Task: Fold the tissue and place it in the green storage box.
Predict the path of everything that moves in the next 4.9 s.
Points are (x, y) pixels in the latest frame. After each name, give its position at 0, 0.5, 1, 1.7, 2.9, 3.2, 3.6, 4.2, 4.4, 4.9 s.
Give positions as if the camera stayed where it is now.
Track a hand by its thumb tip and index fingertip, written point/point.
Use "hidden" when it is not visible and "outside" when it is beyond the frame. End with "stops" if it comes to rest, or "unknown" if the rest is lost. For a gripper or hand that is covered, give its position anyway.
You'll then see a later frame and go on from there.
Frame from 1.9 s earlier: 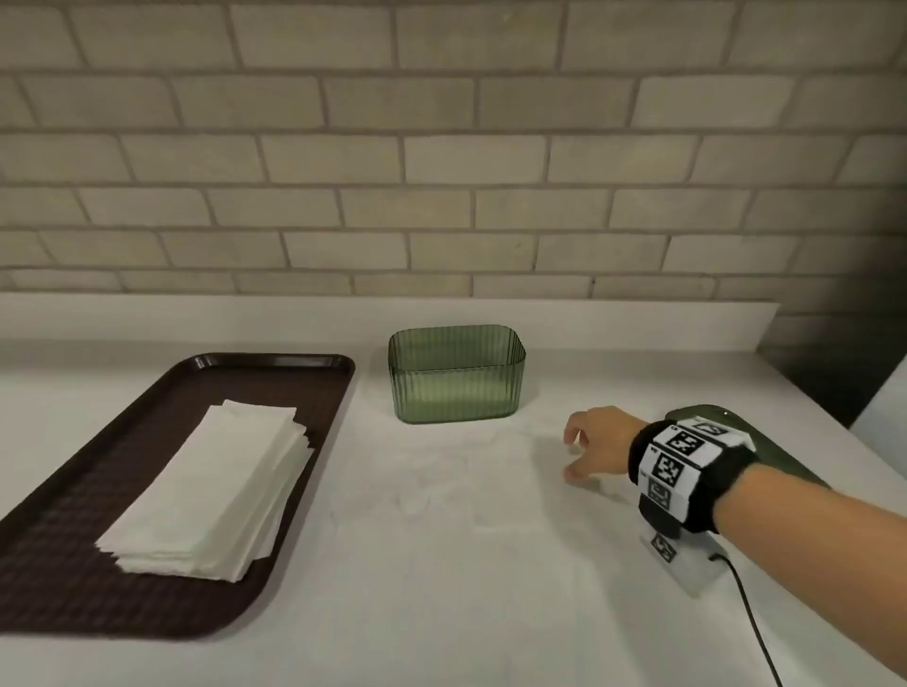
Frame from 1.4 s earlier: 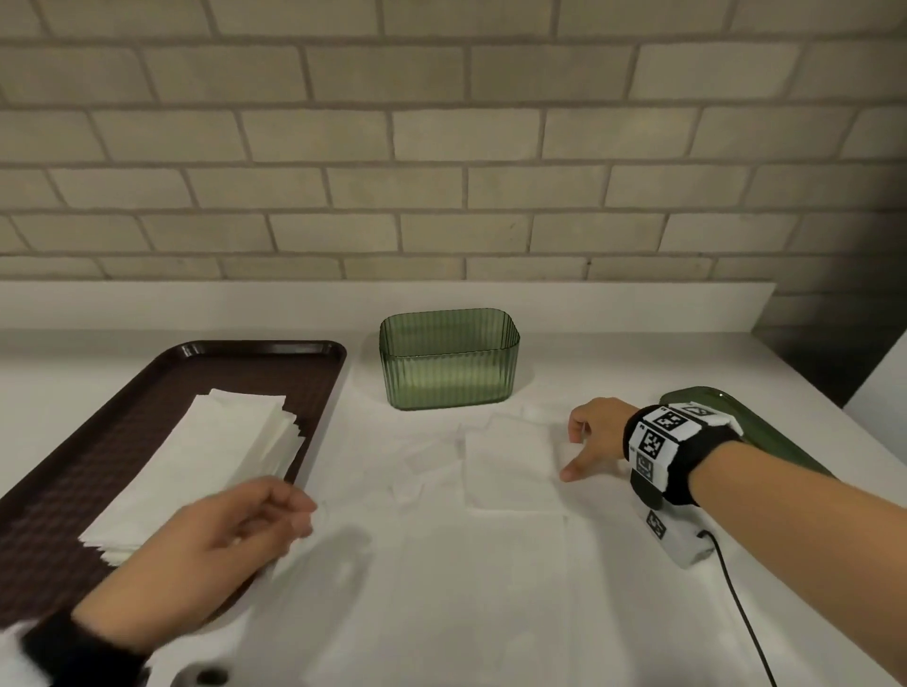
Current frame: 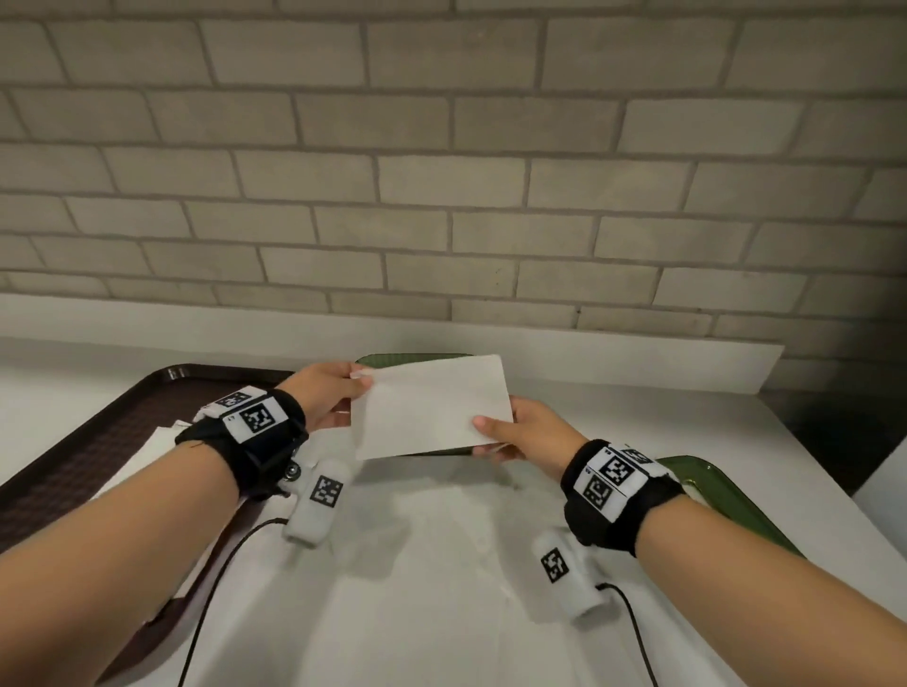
white folded tissue: (429, 407) (416, 372) (415, 390) (414, 423) (414, 423) (414, 423) (414, 423) hidden hidden hidden
white folded tissue: hidden hidden hidden (516, 657) (518, 607) (514, 537) (494, 460) (424, 359) (450, 376) (422, 393)
white folded tissue: hidden hidden hidden (381, 658) (373, 633) (367, 574) (379, 583) (370, 507) (338, 411) (362, 340)
left hand: (371, 380)/(378, 376) (374, 348)/(365, 336) (377, 380)/(380, 361) (421, 621)/(427, 567) (412, 531)/(410, 528) (379, 477)/(372, 481) (348, 533)/(310, 530) (321, 491)/(315, 503) (270, 431)/(288, 430) (314, 364)/(316, 365)
right hand: (472, 419)/(468, 412) (464, 370)/(473, 358) (459, 388)/(466, 384) (510, 640)/(491, 596) (540, 518)/(539, 512) (555, 450)/(559, 454) (534, 415)/(530, 414) (467, 352)/(472, 343) (464, 369)/(470, 365) (450, 381)/(464, 369)

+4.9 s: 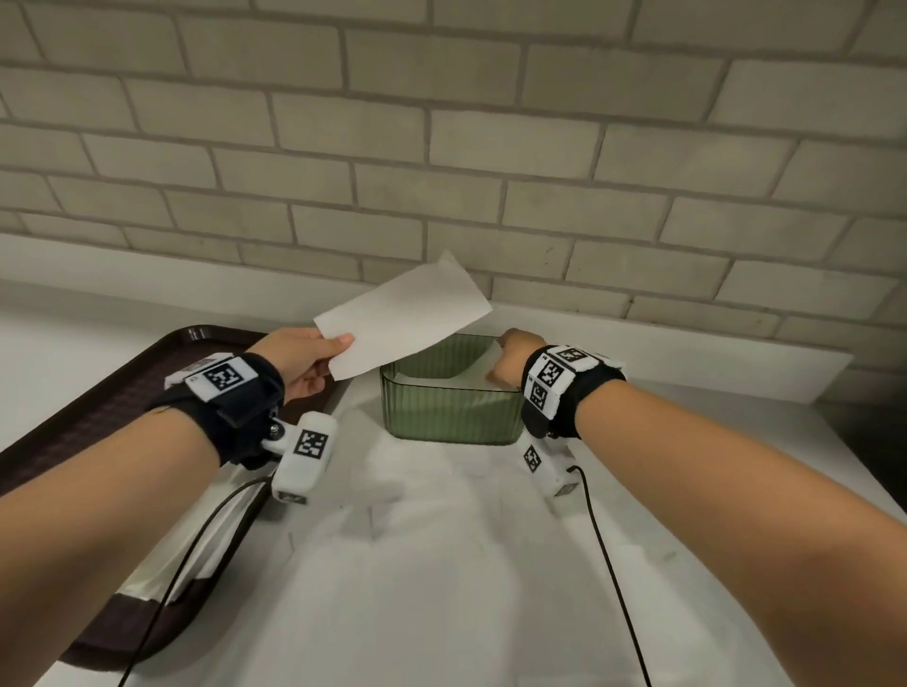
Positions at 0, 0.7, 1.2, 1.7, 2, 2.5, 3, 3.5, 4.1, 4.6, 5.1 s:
white folded tissue: (404, 316) (454, 361) (449, 392) (449, 392) hidden hidden hidden hidden hidden hidden hidden
white folded tissue: hidden hidden (445, 549) (438, 514) (440, 423) (455, 343) (453, 372) (452, 394) (452, 394) hidden hidden
white folded tissue: hidden hidden hidden hidden hidden hidden (443, 550) (431, 524) (413, 465) (463, 372) (468, 354)
left hand: (351, 339)/(352, 339) (409, 337)/(394, 332) (445, 545)/(437, 496) (445, 463)/(433, 465) (397, 373)/(401, 384) (397, 414)/(374, 426) (415, 531)/(398, 495) (404, 452)/(392, 460) (361, 354)/(368, 368) (410, 359)/(386, 371) (422, 357)/(406, 346)
right hand: (492, 367)/(505, 354) (503, 365)/(508, 337) (501, 377)/(502, 346) (465, 398)/(483, 408) (479, 451)/(467, 423) (504, 354)/(505, 347) (491, 377)/(500, 371) (457, 380)/(471, 385) (446, 478)/(457, 486) (503, 349)/(502, 346) (512, 353)/(517, 338)

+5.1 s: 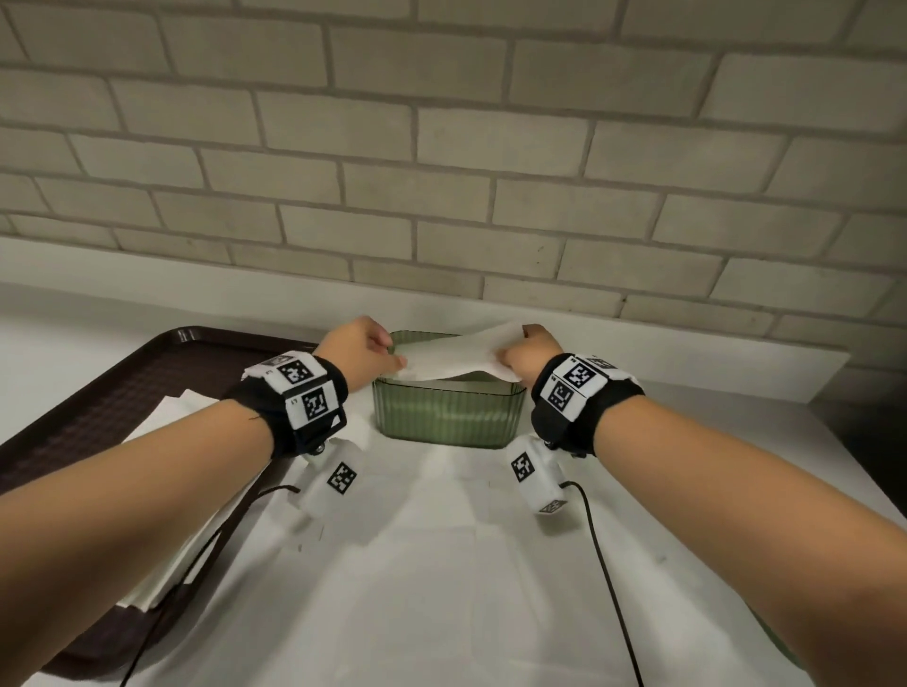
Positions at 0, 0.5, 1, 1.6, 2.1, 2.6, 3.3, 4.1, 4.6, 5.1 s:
white folded tissue: (453, 356) (438, 381) (443, 403) (443, 403) (443, 403) (443, 403) hidden hidden hidden hidden
white folded tissue: hidden (406, 573) (406, 573) (402, 559) (405, 525) (401, 467) (460, 354) (449, 390) (449, 390) hidden
white folded tissue: hidden hidden hidden hidden hidden hidden (430, 556) (430, 556) (433, 496) (431, 351)
left hand: (409, 358)/(393, 347) (394, 538)/(380, 484) (392, 532)/(381, 488) (401, 534)/(384, 516) (376, 511)/(361, 489) (363, 410)/(355, 411) (425, 530)/(413, 489) (437, 533)/(435, 484) (430, 413)/(434, 415) (365, 325)/(360, 319)
right hand: (502, 353)/(508, 339) (490, 363)/(499, 322) (467, 397)/(454, 401) (437, 564)/(434, 511) (466, 476)/(460, 471) (442, 488)/(447, 456) (498, 364)/(499, 357) (503, 350)/(493, 344) (456, 482)/(460, 460) (487, 358)/(496, 348)

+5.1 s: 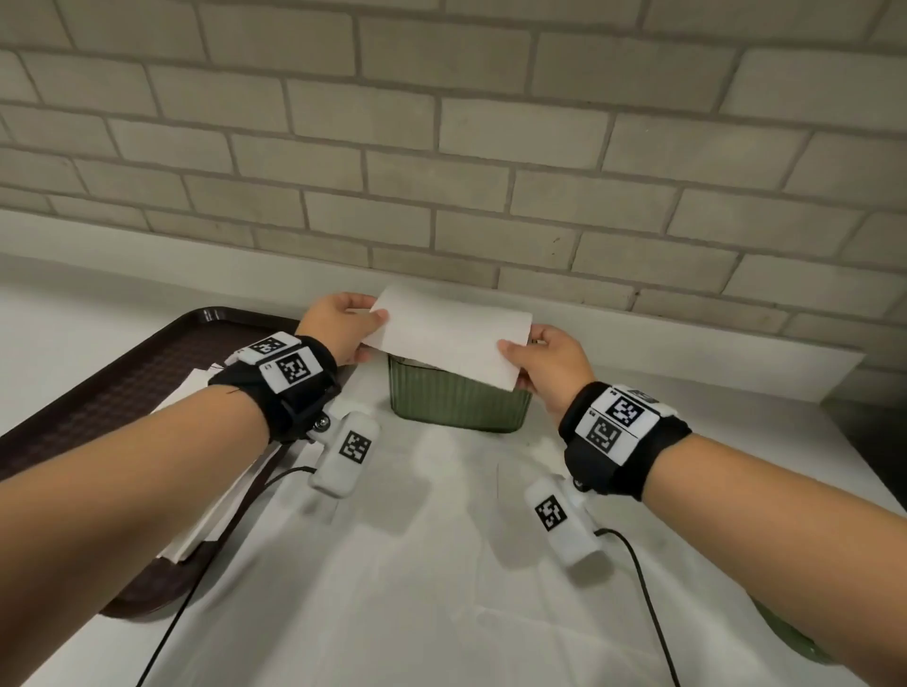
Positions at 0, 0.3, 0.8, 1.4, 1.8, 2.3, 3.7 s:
white folded tissue: (446, 334) (467, 337) (460, 361) (461, 370) hidden hidden hidden
white folded tissue: hidden hidden (421, 525) (416, 494) (419, 365) (470, 333) (464, 374)
white folded tissue: hidden hidden hidden hidden hidden (441, 505) (454, 485)
left hand: (385, 307)/(380, 301) (409, 343)/(396, 330) (400, 500)/(389, 454) (409, 442)/(397, 438) (364, 331)/(366, 340) (390, 443)/(383, 432) (434, 440)/(425, 436)
right hand: (500, 343)/(509, 334) (528, 340)/(532, 320) (513, 355)/(516, 323) (477, 414)/(457, 416) (467, 403)/(465, 391) (524, 338)/(528, 330) (515, 475)/(506, 465)

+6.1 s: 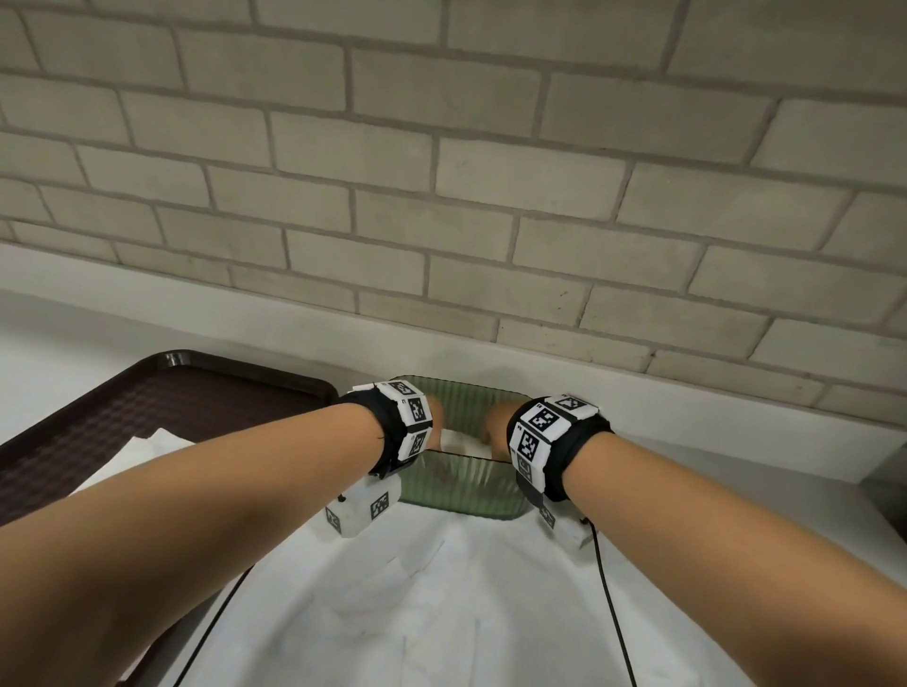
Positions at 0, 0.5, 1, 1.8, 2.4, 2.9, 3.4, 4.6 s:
white folded tissue: hidden hidden hidden (517, 588) (536, 597) (516, 568) (521, 520) (489, 423)

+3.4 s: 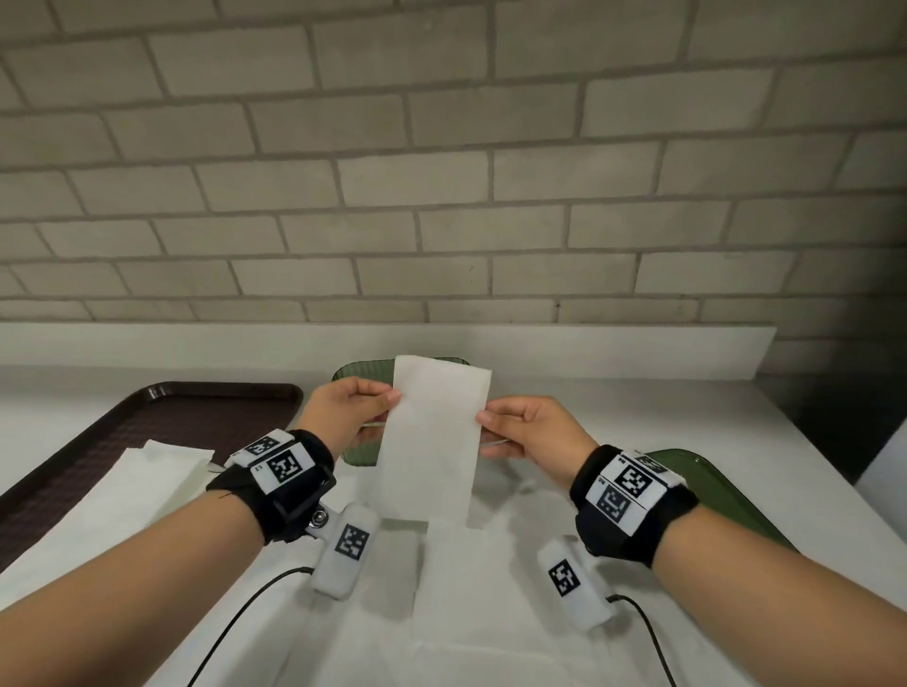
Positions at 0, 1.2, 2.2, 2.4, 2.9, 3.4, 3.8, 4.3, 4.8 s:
white folded tissue: (432, 439) (404, 376) (402, 352) (400, 371) (399, 389) (435, 403) (433, 421) (420, 415) (402, 407)
white folded tissue: (503, 592) (503, 592) (503, 592) (503, 592) (503, 592) (503, 592) (503, 592) (503, 592) (505, 536)
left hand: (398, 392)/(392, 393) (351, 368)/(362, 364) (364, 356)/(356, 344) (358, 346)/(340, 337) (347, 374)/(354, 362) (417, 387)/(404, 395) (462, 398)/(426, 399) (480, 396)/(468, 407) (495, 484)/(468, 489)
right hand: (478, 417)/(465, 413) (432, 416)/(429, 411) (433, 340)/(436, 321) (440, 358)/(442, 334) (437, 381)/(431, 353) (454, 365)/(443, 371) (509, 471)/(500, 461) (500, 535)/(490, 516) (486, 457)/(494, 449)

